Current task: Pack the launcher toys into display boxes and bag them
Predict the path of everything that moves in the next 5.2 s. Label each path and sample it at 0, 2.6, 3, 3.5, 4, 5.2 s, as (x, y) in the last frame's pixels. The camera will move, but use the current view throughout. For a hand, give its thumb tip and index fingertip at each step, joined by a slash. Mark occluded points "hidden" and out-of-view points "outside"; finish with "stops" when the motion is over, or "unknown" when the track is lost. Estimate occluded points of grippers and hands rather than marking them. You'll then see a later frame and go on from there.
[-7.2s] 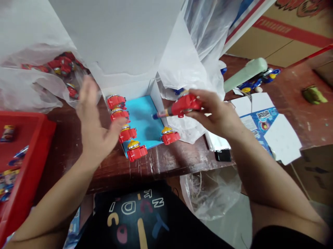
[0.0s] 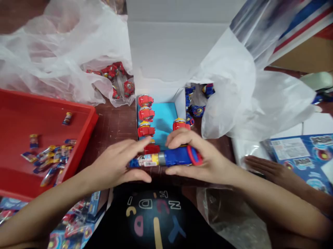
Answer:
blue launcher toy: (180, 156) (166, 101) stops
blue launcher toy: hidden (209, 143) (201, 142) (211, 133) (209, 93) (170, 105)
left hand: (146, 172)/(148, 139) (159, 145)/(160, 141) (157, 143)/(164, 134) unknown
right hand: (175, 172)/(180, 145) (184, 152)/(198, 139) (187, 153)/(186, 128) (187, 147)/(181, 120) (186, 101)/(187, 84) (177, 116)/(169, 108)

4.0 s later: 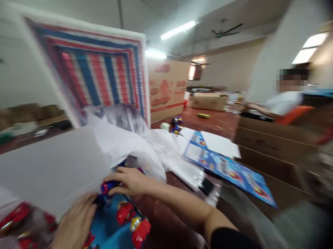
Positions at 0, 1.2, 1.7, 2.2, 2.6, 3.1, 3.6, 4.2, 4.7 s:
blue launcher toy: (109, 188) (92, 218) (94, 228) stops
blue launcher toy: hidden hidden hidden (138, 178) (142, 175) outside outside outside outside
right hand: (106, 198)/(102, 181) (111, 212)/(98, 213) (127, 189)/(120, 177) (142, 184)/(136, 171) (143, 180)/(139, 167) outside outside outside (117, 247)/outside

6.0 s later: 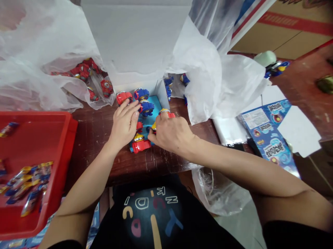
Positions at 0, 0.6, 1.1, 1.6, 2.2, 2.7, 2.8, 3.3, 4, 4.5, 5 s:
blue launcher toy: (153, 129) (151, 120) stops
blue launcher toy: hidden hidden (176, 80) (194, 146) (180, 140) (195, 133) (180, 141) (159, 142) (157, 138) stops
candy tube with yellow cap: hidden hidden hidden (144, 153) (154, 155) (162, 136) (161, 143) hidden hidden hidden hidden
candy tube with yellow cap: (8, 129) (8, 129) (8, 129) (8, 129) (8, 129) (8, 129) (8, 129) (8, 129) (8, 129) (6, 133) (40, 113)
left hand: (138, 112)/(142, 106) (34, 124)/(35, 116) unknown

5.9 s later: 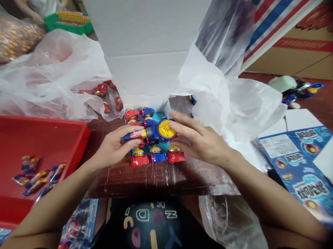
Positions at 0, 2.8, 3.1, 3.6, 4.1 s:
blue launcher toy: (162, 130) (161, 111) stops
blue launcher toy: hidden (168, 157) (170, 163) (170, 142) (203, 105)
candy tube with yellow cap: hidden hidden (138, 161) (143, 146) (176, 111)
right hand: (172, 146)/(167, 121) (168, 165)/(166, 148) (164, 170)/(164, 163) (179, 158)/(176, 124) (206, 117)/(208, 95)

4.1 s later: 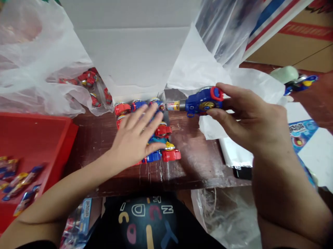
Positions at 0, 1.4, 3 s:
blue launcher toy: (204, 101) (160, 120) hidden
left hand: (166, 149)/(161, 115) (30, 52)/(52, 36) (158, 141)/(177, 127)
right hand: (206, 114)/(210, 88) (174, 94)/(168, 88) (248, 141)/(253, 135)

